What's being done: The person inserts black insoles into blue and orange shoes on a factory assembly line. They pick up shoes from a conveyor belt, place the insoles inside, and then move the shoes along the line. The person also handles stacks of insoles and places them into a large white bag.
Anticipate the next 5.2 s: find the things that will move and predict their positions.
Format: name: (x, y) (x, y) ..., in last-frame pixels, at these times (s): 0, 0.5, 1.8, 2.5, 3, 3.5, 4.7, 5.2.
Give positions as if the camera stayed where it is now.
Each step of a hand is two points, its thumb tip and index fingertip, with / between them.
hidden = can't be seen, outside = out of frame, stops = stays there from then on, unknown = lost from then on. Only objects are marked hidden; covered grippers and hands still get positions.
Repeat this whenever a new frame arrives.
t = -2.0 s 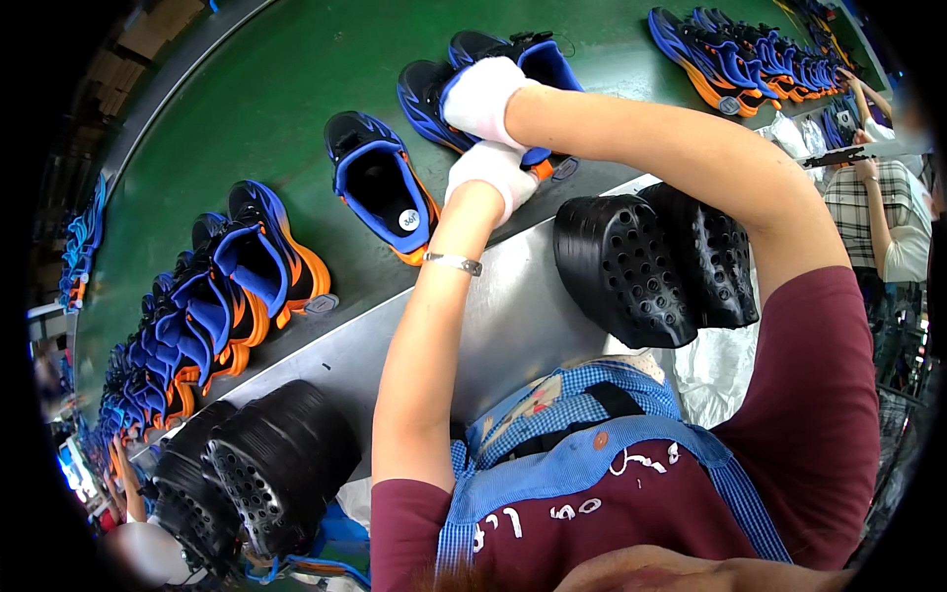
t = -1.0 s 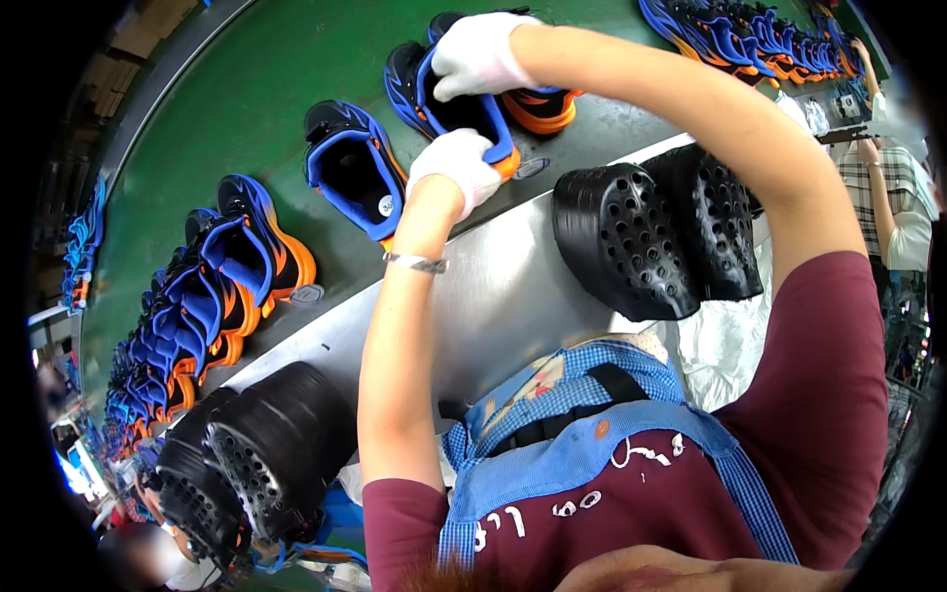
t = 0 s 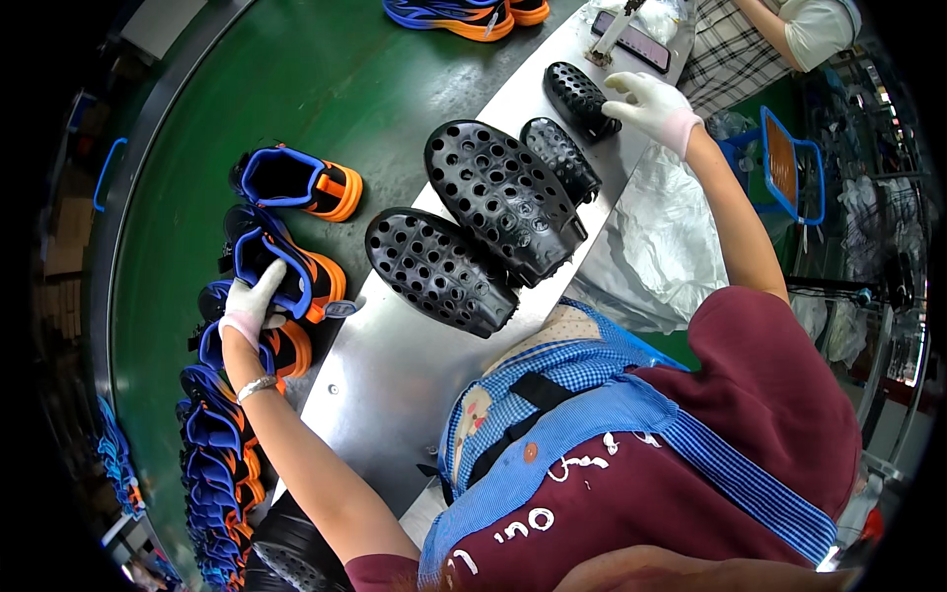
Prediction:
blue and orange sneaker with tag: (287, 269) (284, 271) (264, 289) stops
blue and orange sneaker: (296, 182) (296, 182) (256, 212) (269, 211) (269, 210) (292, 224) (242, 283) (220, 381)
blue and orange sneaker: hidden hidden hidden (447, 2) (447, 2) outside (300, 267) (300, 267)
black perforated shoe insert: (579, 99) (572, 96) (314, 179) hidden hidden hidden hidden hidden
black perforated shoe insert: hidden hidden hidden hidden hidden (606, 100) (578, 83) (593, 97)
left hand: (282, 260)/(278, 278) (269, 259)/(259, 274) (307, 207)/(299, 203) (347, 214)/(335, 213) (357, 217)/(345, 232) (351, 238)/(338, 247) (322, 280)/(292, 267) (261, 333)/(219, 305)
right hand: (610, 106)/(612, 85) (590, 123)/(601, 98) (327, 175)/(330, 145) (296, 208)/(298, 199) (283, 223)/(286, 207) outside (591, 143)/(571, 107) (628, 130)/(615, 76)

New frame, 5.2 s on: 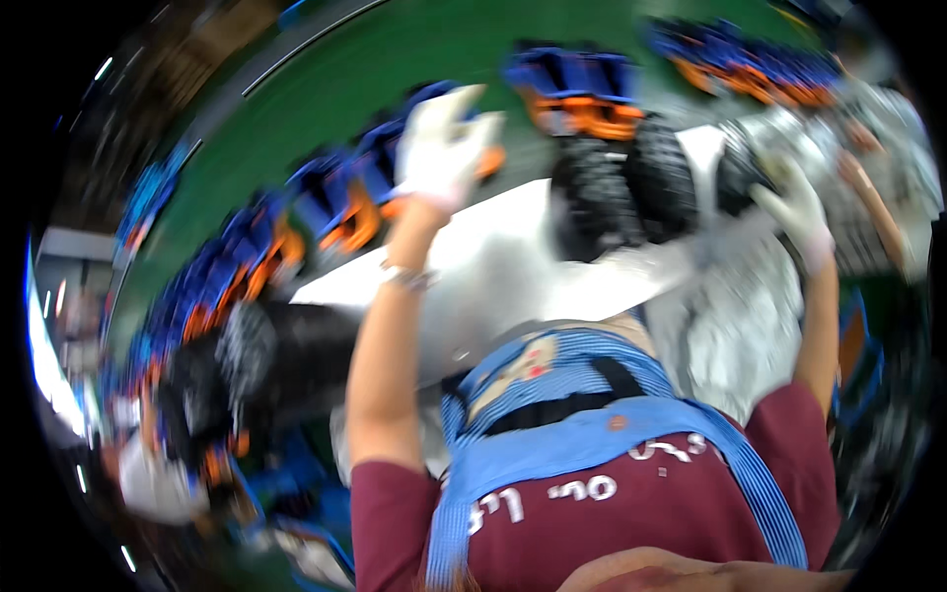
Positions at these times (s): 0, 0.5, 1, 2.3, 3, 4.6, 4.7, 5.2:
blue and orange sneaker with tag: (545, 89) (545, 89) (545, 89) (507, 113) (490, 125) (446, 142) stops
blue and orange sneaker: (604, 92) (604, 92) (604, 92) (604, 92) (604, 92) (604, 92) (604, 92) (536, 104)
black perforated shoe insert: (743, 169) (560, 115) (527, 87) hidden hidden hidden hidden hidden
black perforated shoe insert: hidden hidden hidden hidden (722, 172) (571, 51) (565, 53) (584, 112)
left hand: (490, 122)/(471, 91) (498, 38)/(553, 34) (461, 34)/(502, 38) (564, 165)/(550, 162) (523, 162)/(504, 163) (546, 44)/(560, 45) (558, 39)/(566, 43) (570, 147)/(558, 140)
right hand: (756, 192)/(761, 159) (628, 163)/(626, 100) (568, 116)/(577, 86) (529, 119)/(534, 116) (671, 99)/(681, 102) (598, 92)/(621, 81) (604, 81)/(620, 78) (612, 111)/(634, 108)

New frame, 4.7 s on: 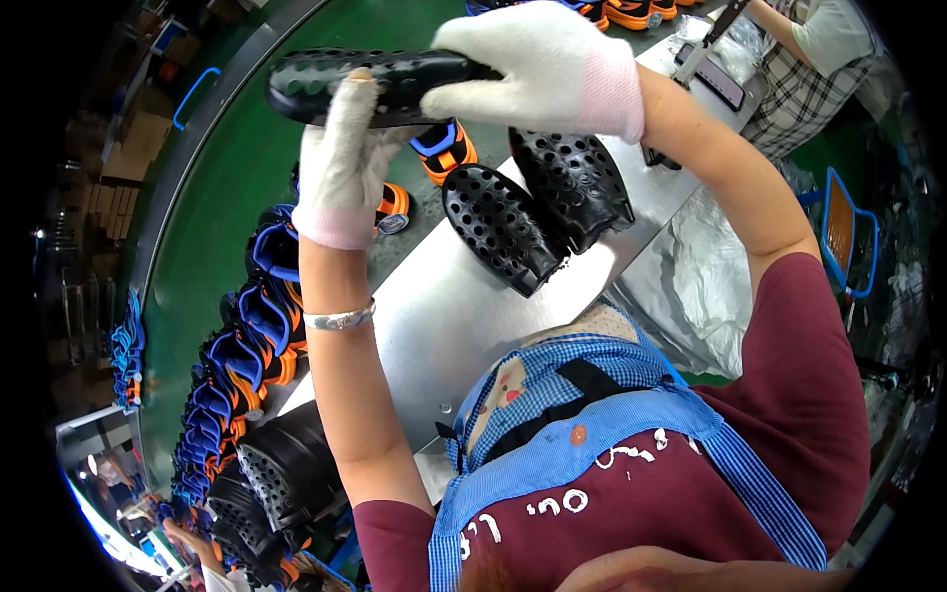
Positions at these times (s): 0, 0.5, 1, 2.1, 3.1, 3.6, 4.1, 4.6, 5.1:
blue and orange sneaker: (441, 148) (411, 126) (428, 143) (395, 141) (371, 183) (379, 183) (379, 183) (379, 183) hidden
black perforated shoe insert: (377, 87) (462, 116) (464, 114) hidden hidden hidden hidden hidden hidden
black perforated shoe insert: (660, 155) (660, 155) (660, 155) (660, 155) (660, 155) (639, 130) (623, 115) stops
large white woven bag: (688, 284) (688, 284) (688, 284) (688, 284) (688, 284) (688, 284) (715, 255) (700, 267) (708, 263)
left hand: (358, 78)/(384, 66) (464, 158)/(451, 153) (392, 103)/(391, 98) (473, 179)/(464, 182) (408, 191)/(392, 194) (416, 265)/(395, 242) (404, 291)/(394, 271) (432, 333)/(431, 318) (629, 273)/(662, 258)
right hand: (436, 102)/(467, 76) (486, 108)/(516, 88) (468, 100)/(512, 87) (382, 140)/(412, 141) (625, 107)/(634, 90) (664, 149)/(651, 121) (704, 213)/(707, 211) (711, 273)/(720, 269) (643, 288)/(631, 285)

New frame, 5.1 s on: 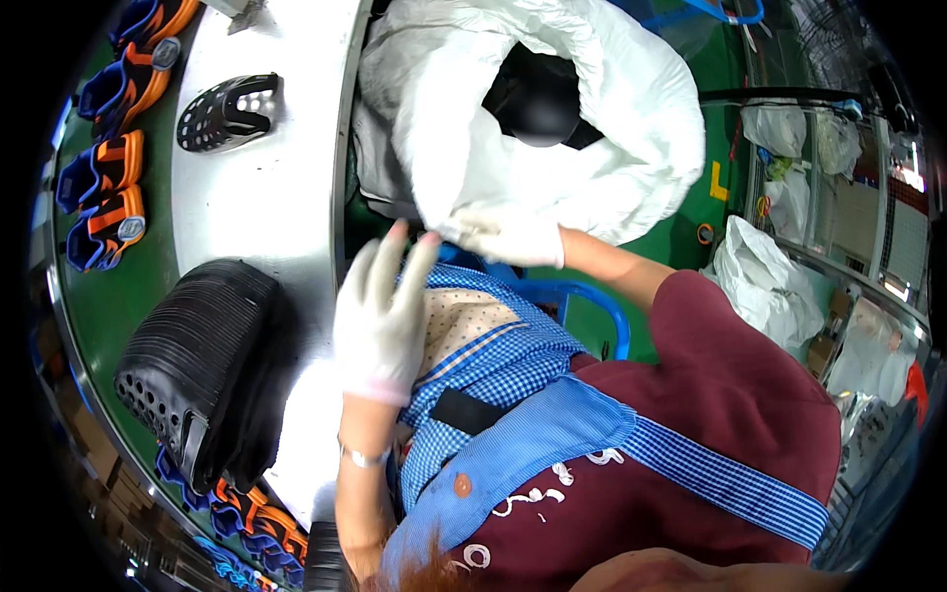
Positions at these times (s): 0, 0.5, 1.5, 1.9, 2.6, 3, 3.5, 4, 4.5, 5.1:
large white woven bag: (530, 126) (520, 154) (518, 145) (507, 115) (491, 107) (501, 75) (522, 71) (520, 97) (533, 88) (533, 88)
stack of black perforated inserts: hidden hidden hidden hidden hidden hidden hidden (507, 105) (497, 103) (550, 25)
left hand: (406, 285)/(430, 235) (426, 286)/(431, 282) (369, 246)/(383, 202) (362, 254)/(381, 209) (383, 245)/(392, 215) (443, 194)/(478, 136) (500, 117)/(499, 79) (478, 125)/(472, 92) (473, 129)/(451, 94) (547, 45)/(493, 12)
right hand: (457, 241)/(446, 236) (546, 160)/(548, 159) (506, 87)/(524, 79) (474, 74)/(506, 73) (459, 60)/(470, 53) (447, 63)/(456, 53) (485, 99)/(486, 81) (529, 88)/(550, 93) (515, 94)/(518, 101) (580, 0)/(569, 13)

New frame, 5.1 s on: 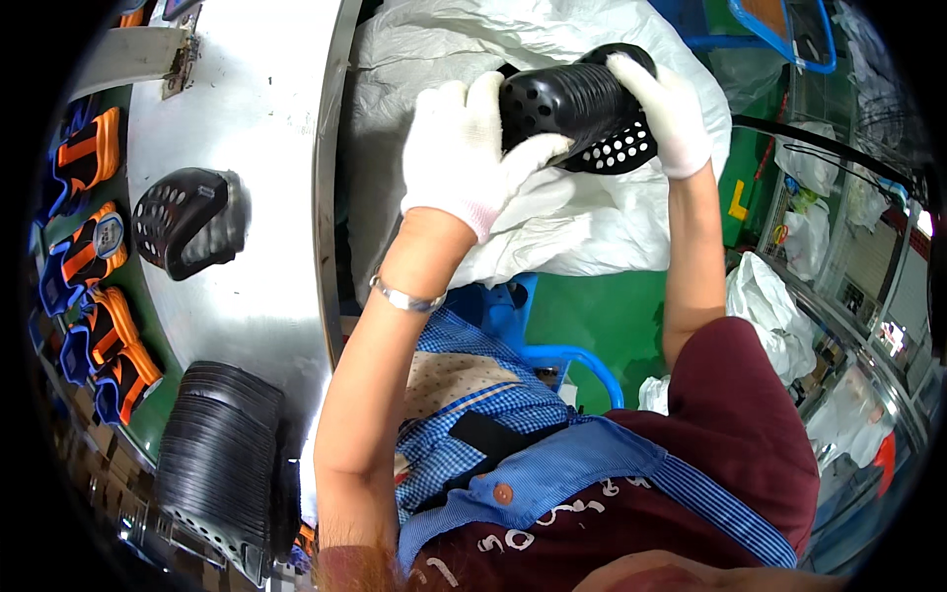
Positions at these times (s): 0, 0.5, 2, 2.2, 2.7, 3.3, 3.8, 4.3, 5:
stack of black perforated inserts: (570, 101) (448, 400) (436, 391) (437, 359) (448, 387) (449, 387) (406, 476) (167, 341) (157, 360)
black perforated shoe insert: (614, 145) (534, 372) (518, 388) (521, 382) (392, 128) (174, 158) stops
left hand: (561, 145)/(494, 82) (430, 371)/(431, 291) (380, 291)/(422, 291) (375, 292)/(417, 284) (386, 320)/(424, 281) (391, 318)/(419, 272) (243, 393)/(300, 310) (173, 401)/(175, 328) (252, 380)/(217, 338)
right hand: (617, 62)/(600, 68) (463, 266)/(451, 291) (505, 441)/(491, 356) (517, 435)/(512, 344) (405, 241)/(364, 90) (428, 323)/(378, 197) (465, 467)/(413, 382) (231, 372)/(133, 275) (212, 387)/(114, 306)

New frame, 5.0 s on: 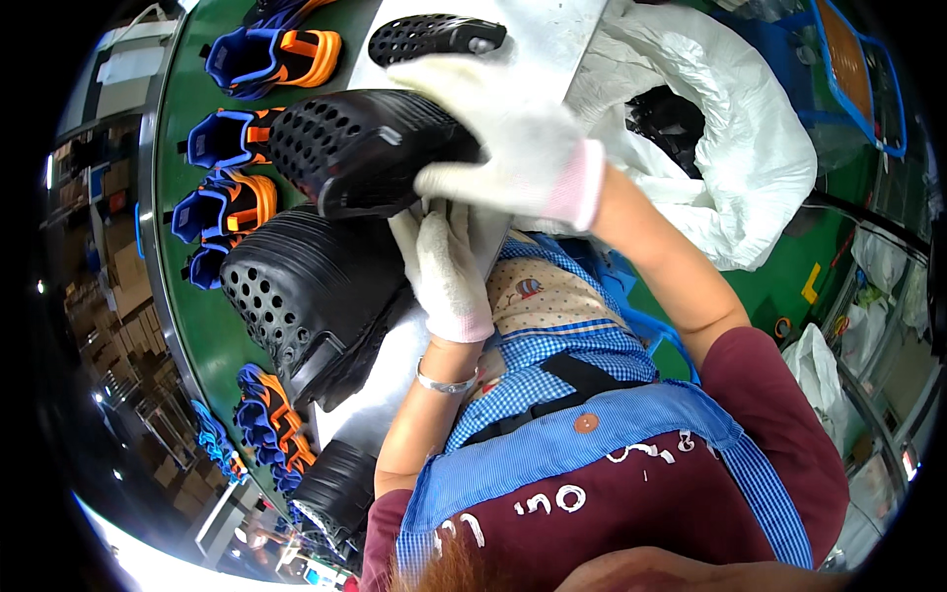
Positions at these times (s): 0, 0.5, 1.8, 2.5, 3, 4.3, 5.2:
large white woven bag: (688, 141) (688, 141) (688, 141) (685, 152) (648, 197) (639, 201) (640, 193)
stack of black perforated inserts: (370, 148) (371, 135) (357, 90) outside stops
black perforated shoe insert: (435, 38) (412, 49) hidden hidden hidden hidden hidden
left hand: (430, 215)/(408, 178) (447, 190)/(397, 151) (485, 158)/(437, 130) (541, 132)/(530, 76) (628, 240)/(671, 221) (597, 224)/(575, 211) (588, 218)/(566, 203)
right hand: (423, 180)/(399, 74) (451, 24)/(426, 16) (407, 133)/(354, 120) (675, 74)/(674, 60) (642, 256)/(643, 262) (584, 179)/(585, 172) (573, 182)/(573, 173)

